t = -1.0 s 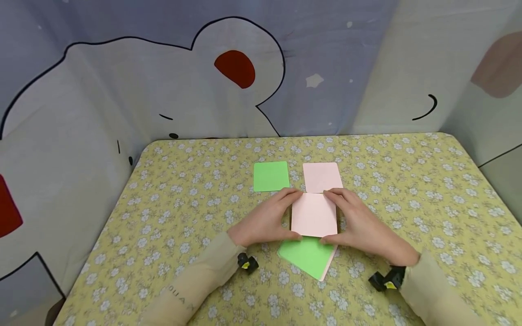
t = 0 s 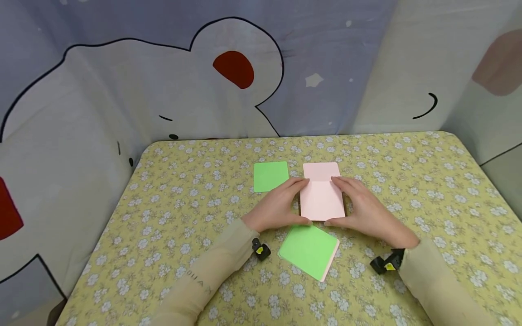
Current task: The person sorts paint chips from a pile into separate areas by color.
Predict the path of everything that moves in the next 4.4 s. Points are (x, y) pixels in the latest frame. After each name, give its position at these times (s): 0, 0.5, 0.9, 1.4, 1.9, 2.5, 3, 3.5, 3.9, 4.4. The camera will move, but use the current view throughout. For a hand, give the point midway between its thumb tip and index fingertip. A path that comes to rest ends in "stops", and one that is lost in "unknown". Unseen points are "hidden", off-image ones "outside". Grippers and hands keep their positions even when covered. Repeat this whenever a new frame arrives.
pink paint chip: (322, 201) (323, 193) (322, 182) (323, 178) stops
left hand: (307, 200) (309, 192) (310, 183) (311, 178) (312, 176) (310, 178) (309, 184) (307, 190) (304, 196) (301, 206)
right hand: (326, 200) (326, 193) (326, 182) (326, 177) (326, 176) (328, 177) (329, 181) (328, 185) (327, 190) (325, 198)

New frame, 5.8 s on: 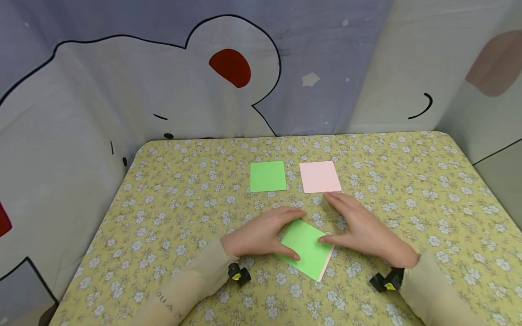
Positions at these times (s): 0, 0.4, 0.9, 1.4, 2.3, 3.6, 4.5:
green paint chip: (306, 248) (306, 248) (305, 249) (306, 248) (304, 243) (304, 236) (301, 222)
left hand: (300, 233) (299, 239) (297, 243) (298, 242) (296, 240) (295, 233) (290, 219)
right hand: (318, 215) (318, 219) (317, 221) (315, 225) (308, 236) (310, 234) (306, 221)

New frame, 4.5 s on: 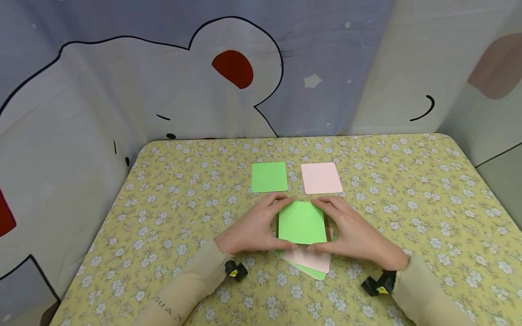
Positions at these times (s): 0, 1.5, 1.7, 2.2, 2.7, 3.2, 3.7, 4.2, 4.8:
green paint chip: (302, 223) (286, 192) (284, 187) (275, 173) (270, 171) (270, 175) stops
left hand: (291, 219) (276, 190) (274, 186) (266, 173) (261, 170) (262, 176) stops
right hand: (307, 222) (295, 191) (292, 186) (284, 172) (278, 170) (276, 175) stops

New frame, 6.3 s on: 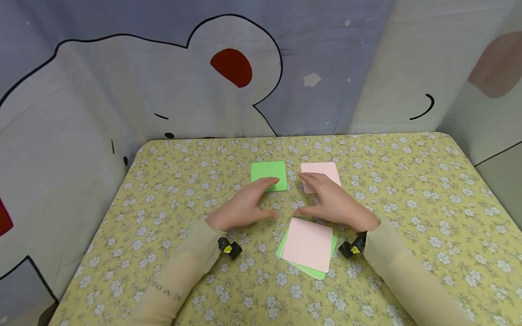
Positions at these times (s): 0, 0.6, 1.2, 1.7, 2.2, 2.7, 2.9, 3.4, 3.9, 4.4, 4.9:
pink paint chip: (308, 244) (308, 244) (308, 244) (308, 244) (308, 245) (308, 244) (308, 244) (308, 243) (308, 242) (307, 241) (308, 230)
left hand: (276, 195) (284, 207) (293, 224) (294, 231) (295, 235) (298, 237) (298, 236) (299, 237) (298, 236) (298, 236) (296, 229)
right hand: (294, 191) (300, 199) (305, 210) (309, 219) (311, 229) (311, 237) (310, 240) (309, 243) (310, 243) (309, 239) (310, 229)

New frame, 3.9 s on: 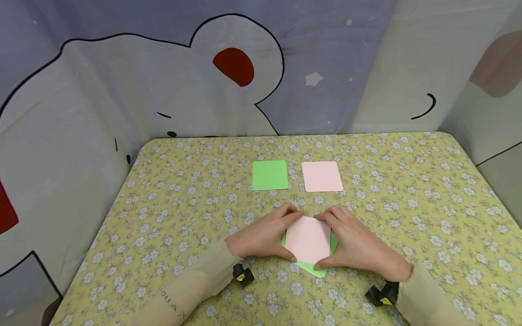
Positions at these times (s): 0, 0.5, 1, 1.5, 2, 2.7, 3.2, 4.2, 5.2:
pink paint chip: (308, 240) (308, 239) (308, 228) (309, 215) (316, 206) (325, 197) (326, 170) (323, 175) (322, 175)
left hand: (299, 234) (298, 234) (297, 227) (296, 213) (303, 204) (312, 196) (312, 170) (313, 173) (313, 168)
right hand: (310, 241) (310, 237) (311, 227) (314, 215) (320, 206) (330, 196) (332, 170) (326, 173) (329, 167)

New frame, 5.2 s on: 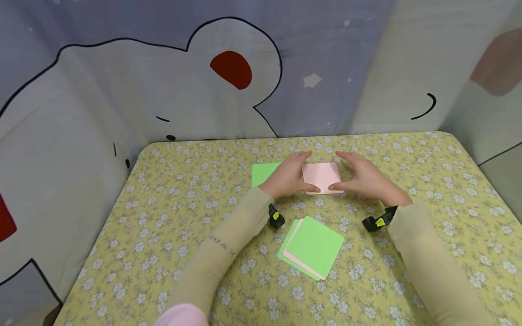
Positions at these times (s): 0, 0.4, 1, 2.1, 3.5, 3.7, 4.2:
green paint chip: (315, 246) (315, 246) (315, 246) (315, 247) (307, 237) (306, 235) (300, 222)
left hand: (312, 170) (312, 180) (312, 200) (307, 234) (302, 232) (301, 232) (293, 220)
right hand: (329, 169) (331, 170) (331, 183) (322, 226) (309, 235) (308, 231) (304, 219)

